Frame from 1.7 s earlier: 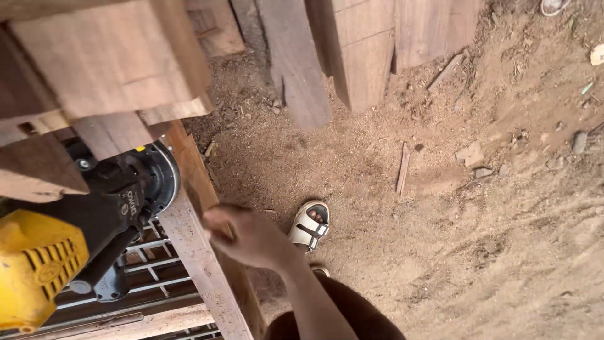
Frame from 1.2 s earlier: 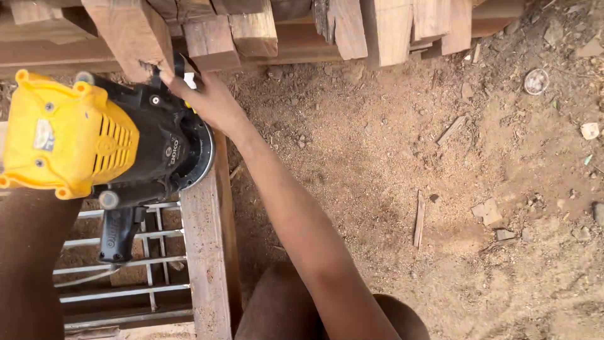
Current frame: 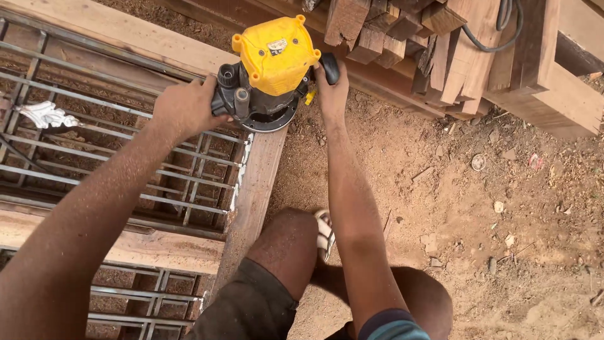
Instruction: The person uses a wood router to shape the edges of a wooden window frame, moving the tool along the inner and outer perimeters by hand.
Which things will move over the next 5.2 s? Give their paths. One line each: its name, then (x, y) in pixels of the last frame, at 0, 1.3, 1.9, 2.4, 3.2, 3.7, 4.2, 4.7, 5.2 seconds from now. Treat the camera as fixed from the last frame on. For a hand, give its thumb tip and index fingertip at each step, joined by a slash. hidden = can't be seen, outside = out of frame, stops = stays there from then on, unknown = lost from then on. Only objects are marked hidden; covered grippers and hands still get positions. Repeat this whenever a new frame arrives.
yellow and black wood router: (272, 77) (239, 82) (276, 72) (276, 70) (276, 75) (273, 83) (270, 94) (264, 114) (252, 142)
left hand: (230, 120)/(205, 85) (224, 108)/(196, 87) (209, 101)/(200, 85) (209, 111)/(205, 95) (205, 109)/(203, 100) (203, 113)/(202, 103) (201, 122)/(201, 109) (189, 143)/(191, 128) (176, 171)/(180, 152)

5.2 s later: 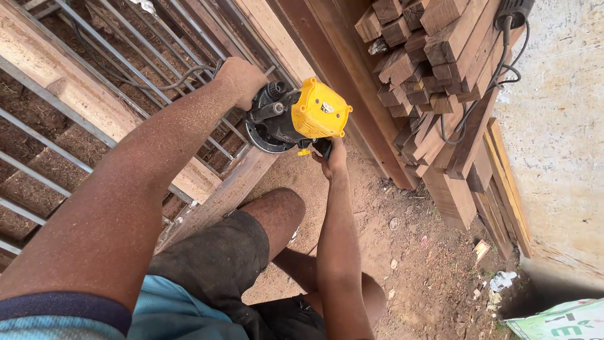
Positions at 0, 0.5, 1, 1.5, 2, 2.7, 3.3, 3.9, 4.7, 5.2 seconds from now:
yellow and black wood router: (297, 118) (289, 126) (280, 137) (276, 144) (264, 154) (253, 170) (242, 173) (293, 112) (320, 82) (318, 82)
left hand: (242, 106)/(250, 94) (234, 114)/(243, 96) (228, 119)/(240, 101) (223, 126)/(235, 104) (215, 135)/(228, 109) (197, 152)/(214, 134) (184, 170)/(202, 135) (241, 97)/(257, 77) (276, 70)/(282, 55) (274, 72)/(280, 55)
right hand: (333, 136)/(326, 135) (326, 145)/(318, 143) (316, 152)/(311, 148) (309, 163)/(305, 160) (300, 173)/(298, 169) (290, 188)/(286, 183) (281, 191)/(281, 187) (323, 136)/(322, 131) (349, 104)/(345, 99) (346, 106)/(344, 102)

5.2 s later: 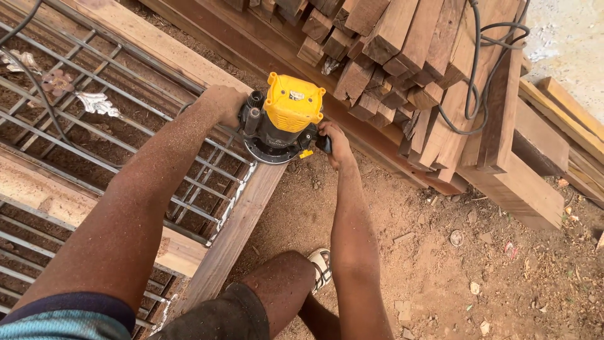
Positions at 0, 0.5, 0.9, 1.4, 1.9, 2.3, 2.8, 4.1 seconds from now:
yellow and black wood router: (284, 117) (281, 127) (276, 139) (264, 165) (254, 181) (244, 196) (235, 208) (220, 240)
left hand: (234, 124)/(238, 106) (227, 132)/(234, 116) (222, 144)/(232, 126) (206, 164)/(218, 149) (196, 178)/(206, 159) (185, 194)/(195, 174) (176, 205)/(190, 182) (151, 239)/(176, 207)
right hand: (324, 130)/(322, 127) (320, 141)/(318, 138) (315, 154)/(314, 150) (304, 179)/(302, 176) (295, 194)/(294, 189) (288, 207)/(285, 205) (280, 223)/(278, 220) (262, 258)/(261, 252)

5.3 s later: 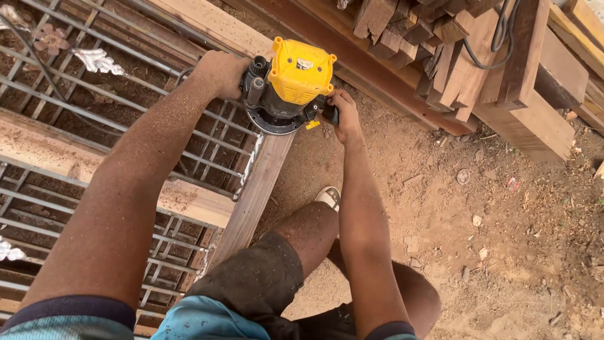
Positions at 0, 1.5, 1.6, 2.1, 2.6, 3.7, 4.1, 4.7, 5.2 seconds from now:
yellow and black wood router: (291, 86) (292, 85) (289, 91) (282, 123) (263, 143) (249, 172) (247, 181) (245, 189) (239, 192)
left hand: (233, 94)/(239, 68) (237, 92)/(241, 73) (233, 99)/(237, 79) (221, 134)/(226, 110) (211, 143)/(216, 121) (191, 165)/(207, 142) (192, 172)/(207, 149) (198, 181)/(206, 151) (195, 182)/(203, 154)
right hand: (331, 100)/(329, 96) (334, 95)/(332, 91) (331, 103)/(329, 98) (325, 134)/(323, 131) (308, 156)/(308, 151) (294, 191)/(295, 185) (290, 202)/(291, 196) (284, 215)/(285, 210) (276, 225)/(285, 210)

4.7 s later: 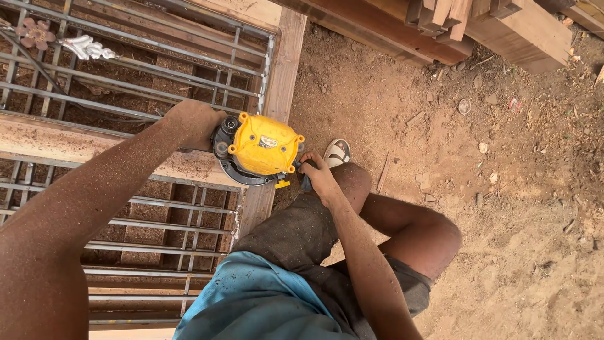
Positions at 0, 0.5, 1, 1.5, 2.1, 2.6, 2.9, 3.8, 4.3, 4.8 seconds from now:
yellow and black wood router: (260, 150) (255, 153) (263, 122) (271, 57) (265, 24) (270, 17) (274, 13) (268, 75) (264, 115) (263, 136)
left hand: (215, 149)/(215, 121) (212, 152)/(212, 124) (209, 127)/(216, 101) (221, 72)/(221, 43) (227, 45)/(210, 28) (224, 37)/(219, 17) (236, 41)/(223, 9) (225, 91)/(219, 64) (217, 128)/(216, 102) (210, 142)/(211, 120)
right hand: (301, 168)/(301, 163) (296, 177)/(301, 162) (304, 143)/(309, 134) (317, 73)/(317, 65) (319, 33)/(315, 26) (322, 25)/(317, 18) (322, 26)/(317, 19) (315, 82)/(312, 75) (309, 125)/(307, 116) (308, 148)/(306, 138)

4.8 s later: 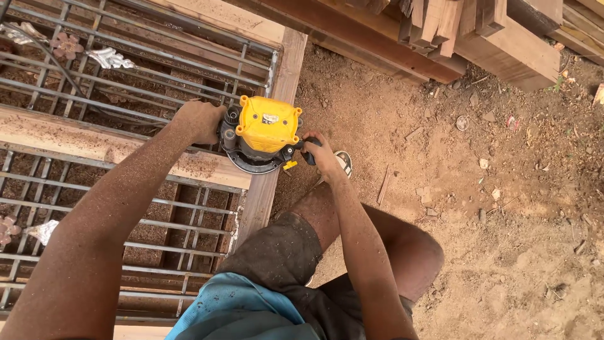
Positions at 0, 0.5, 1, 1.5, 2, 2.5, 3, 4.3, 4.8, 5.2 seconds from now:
yellow and black wood router: (262, 134) (259, 148) (262, 148) (268, 146) (274, 143) (282, 138) (284, 123) (276, 140) (261, 145) (247, 150)
left hand: (212, 139)/(214, 118) (213, 150)/(216, 127) (211, 153)/(215, 129) (212, 150)/(220, 133) (213, 151)/(220, 136) (224, 151)/(225, 134) (226, 139)/(227, 122) (215, 149)/(220, 134) (215, 168)/(211, 123) (252, 203)/(219, 195)
right hand: (305, 146)/(303, 138) (301, 165)/(300, 156) (299, 174)/(300, 156) (294, 173)/(293, 166) (304, 163)/(300, 154) (315, 143)/(313, 137) (319, 126)/(318, 123) (313, 151)/(312, 141) (296, 180)/(300, 154) (292, 183)/(293, 161)

